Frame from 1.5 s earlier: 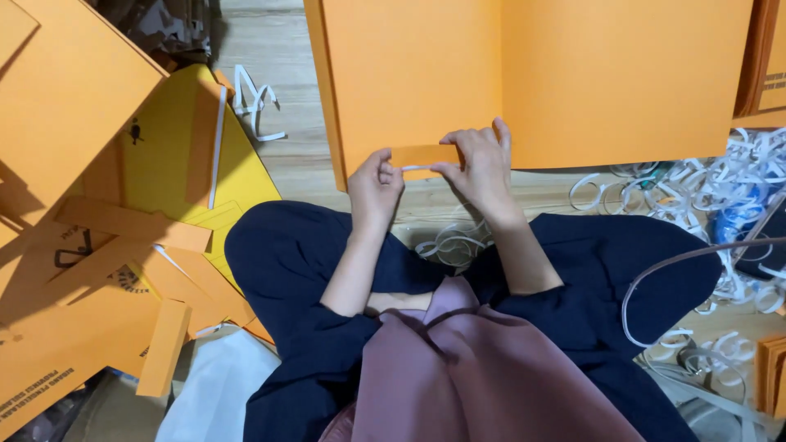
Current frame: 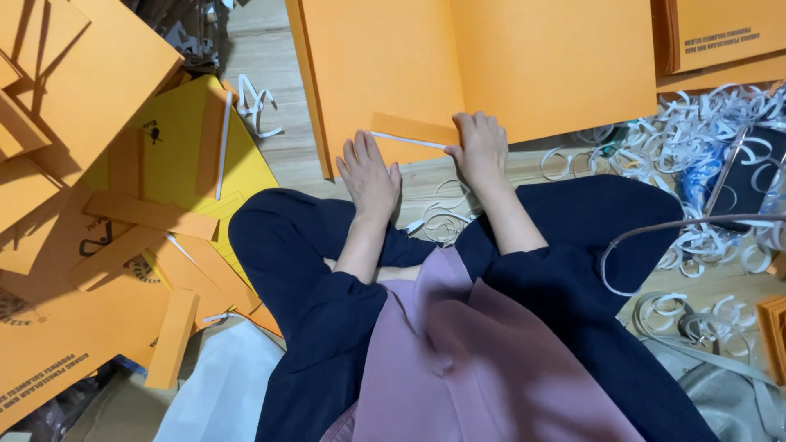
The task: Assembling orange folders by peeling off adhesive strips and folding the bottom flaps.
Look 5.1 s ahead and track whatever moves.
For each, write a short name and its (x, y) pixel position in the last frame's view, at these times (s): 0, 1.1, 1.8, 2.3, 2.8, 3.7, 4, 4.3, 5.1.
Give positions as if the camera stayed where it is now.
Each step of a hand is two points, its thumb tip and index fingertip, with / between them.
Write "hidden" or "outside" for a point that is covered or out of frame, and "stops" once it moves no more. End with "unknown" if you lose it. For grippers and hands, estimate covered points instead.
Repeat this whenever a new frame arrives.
orange paper flap strip: (414, 133) (446, 142) (432, 145) (430, 145) (427, 146) (426, 149) (386, 106) (400, 121) (512, 42)
white adhesive backing strip: (409, 140) (453, 135) (440, 135) (448, 133) (450, 134) (430, 129) (680, 73) hidden hidden
left hand: (395, 166)/(368, 133) (397, 156)/(394, 149) (395, 160)/(393, 155) (396, 163)/(394, 157) (392, 161)/(392, 156) (382, 156)/(382, 154) (343, 148)/(345, 151) (347, 149)/(335, 140) (498, 241)/(490, 229)
right hand: (447, 151)/(458, 123) (411, 152)/(408, 146) (397, 148)/(402, 151) (398, 150)/(401, 152) (395, 151)/(397, 152) (445, 121)/(440, 124) (688, 84)/(688, 90) (490, 216)/(494, 225) (521, 95)/(522, 86)

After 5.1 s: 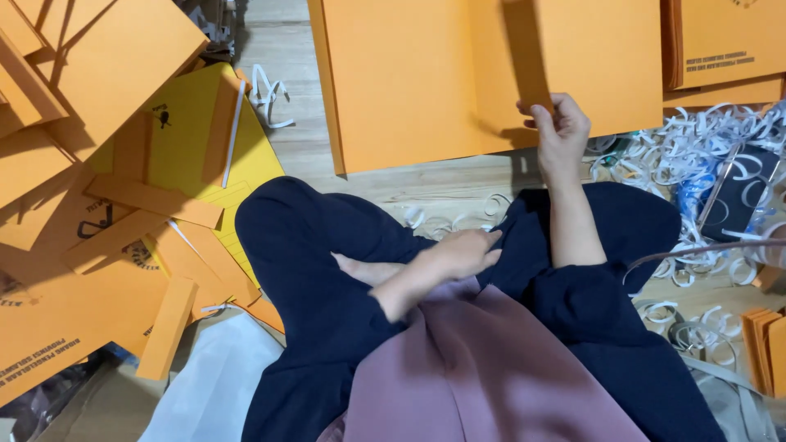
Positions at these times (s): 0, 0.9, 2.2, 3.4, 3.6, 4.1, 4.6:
orange paper flap strip: (526, 52) (421, 157) (409, 151) stops
left hand: (500, 245)/(491, 232) (347, 168)/(348, 151) (363, 161)/(356, 163) stops
right hand: (531, 103)/(533, 94) (461, 175)/(465, 168) (447, 152)/(453, 144) (448, 153)/(453, 146) (447, 152)/(453, 145) (445, 153)/(455, 146) (403, 177)/(397, 162)

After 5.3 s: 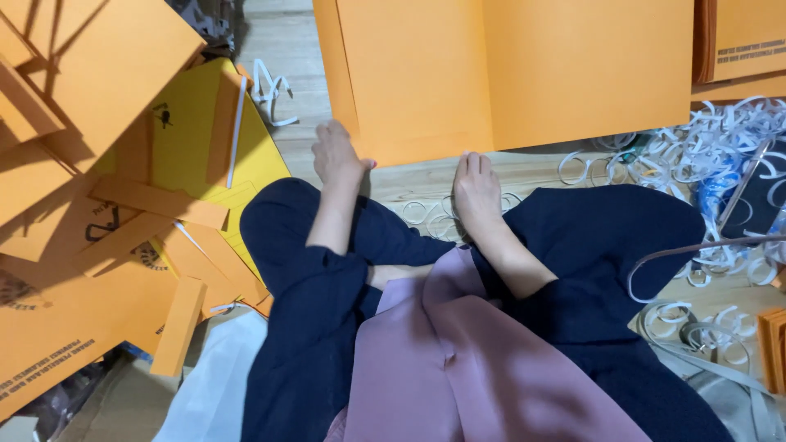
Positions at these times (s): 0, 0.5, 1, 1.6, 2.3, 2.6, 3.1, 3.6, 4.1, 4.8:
orange printed folder: (494, 74) (488, 61) (478, 68) (485, 10) (373, 39) (347, 62) (362, 77) (362, 69) stops
orange paper flap strip: (420, 147) (402, 152) hidden hidden hidden hidden hidden hidden hidden hidden
orange paper flap strip: (225, 130) (225, 130) (225, 130) (225, 130) hidden hidden hidden hidden (227, 226) (231, 196)
left hand: (373, 166)/(344, 136) (351, 134)/(333, 119) (330, 110)/(216, 52) (285, 48)/(265, 34) (205, 62)/(179, 62) (210, 108)/(196, 109) (233, 172)/(225, 166) (194, 153)/(197, 156) (198, 213)/(199, 212) (226, 240)/(207, 234)
right hand: (466, 173)/(468, 158) (460, 172)/(465, 165) outside outside (545, 14)/outside (495, 58)/(518, 8) (478, 97)/(487, 52) (479, 97)/(488, 53) (473, 84)/(478, 54) (433, 148)/(429, 133)

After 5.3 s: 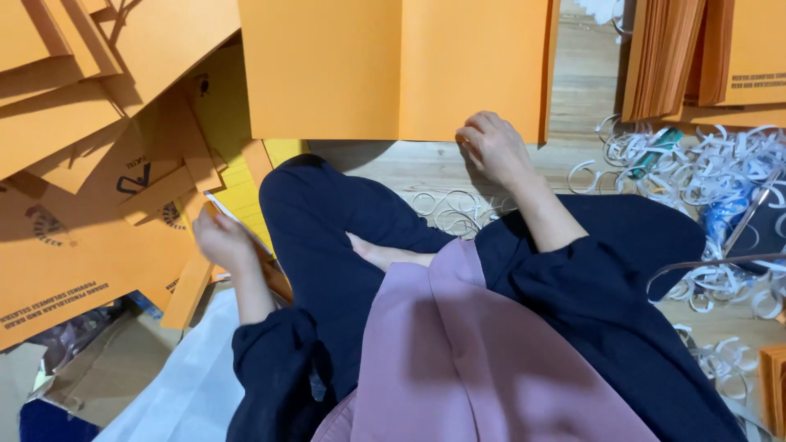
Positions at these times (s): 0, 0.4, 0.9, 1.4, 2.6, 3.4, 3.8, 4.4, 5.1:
orange paper flap strip: (239, 243) (348, 186) (471, 99) (465, 106) (471, 110) (471, 108) (474, 105) (450, 78) (475, 86)
white adhesive backing strip: hidden (359, 186) (478, 109) (461, 116) (485, 115) (483, 113) (493, 96) (413, 216) hidden
left hand: (218, 217)/(208, 208) (355, 138)/(323, 99) (419, 130)/(414, 128) (419, 124)/(416, 128) (428, 137)/(429, 139) (430, 136)/(429, 138) (418, 127)/(418, 130) (401, 123)/(394, 125) (436, 109)/(402, 83)
right hand: (465, 145)/(464, 137) (443, 152)/(438, 122) (503, 97)/(502, 105) (503, 88)/(505, 88) (439, 141)/(440, 134) (439, 141)/(441, 137) (495, 98)/(496, 99) (430, 245)/(423, 260) (536, 104)/(536, 97)

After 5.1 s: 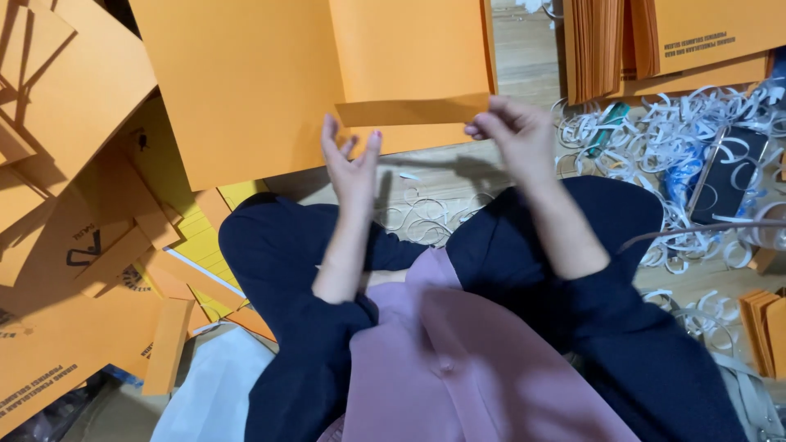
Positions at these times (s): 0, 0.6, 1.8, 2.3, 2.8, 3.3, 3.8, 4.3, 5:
orange paper flap strip: (413, 110) (452, 108) (428, 138) stops
left hand: (379, 139)/(341, 117) (395, 132)/(390, 129) (383, 154)/(378, 152) (385, 152)/(377, 154) (381, 154)/(376, 155) (379, 154)/(374, 156) (377, 154)/(374, 155) (377, 155)/(374, 153) (416, 174)/(425, 151)
right hand: (475, 120)/(474, 112) (507, 98)/(508, 94) (473, 141)/(481, 132) (470, 139)/(486, 140) (469, 140)/(483, 140) (469, 140)/(484, 138) (469, 140)/(484, 139) (469, 141)/(482, 138) (467, 145)/(476, 126)

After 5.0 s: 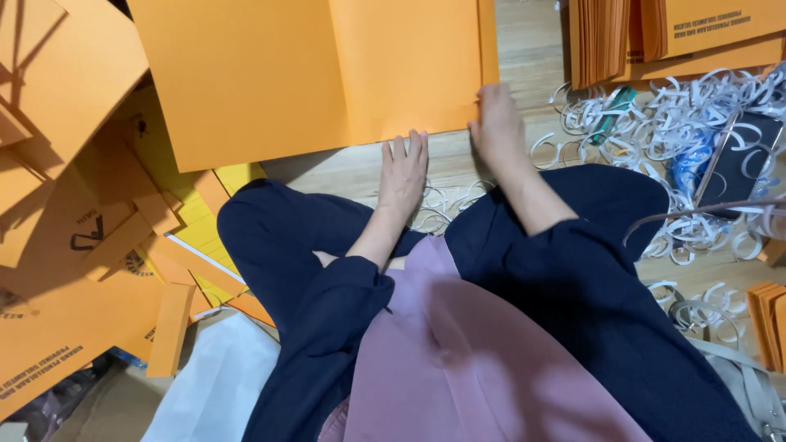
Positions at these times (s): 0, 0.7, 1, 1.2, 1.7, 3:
orange printed folder: (334, 71) (334, 71) (334, 71) (321, 41) (382, 43) outside
left hand: (414, 158)/(423, 133) (379, 160)/(375, 145) (342, 154)/(297, 172) (309, 132)/(288, 137) (401, 140)/(379, 110) (319, 87)/(308, 71)
right hand: (466, 127)/(476, 108) (472, 140)/(475, 137) (468, 150)/(471, 144) (502, 91)/(495, 70) (468, 118)/(466, 92) (449, 105)/(474, 62)

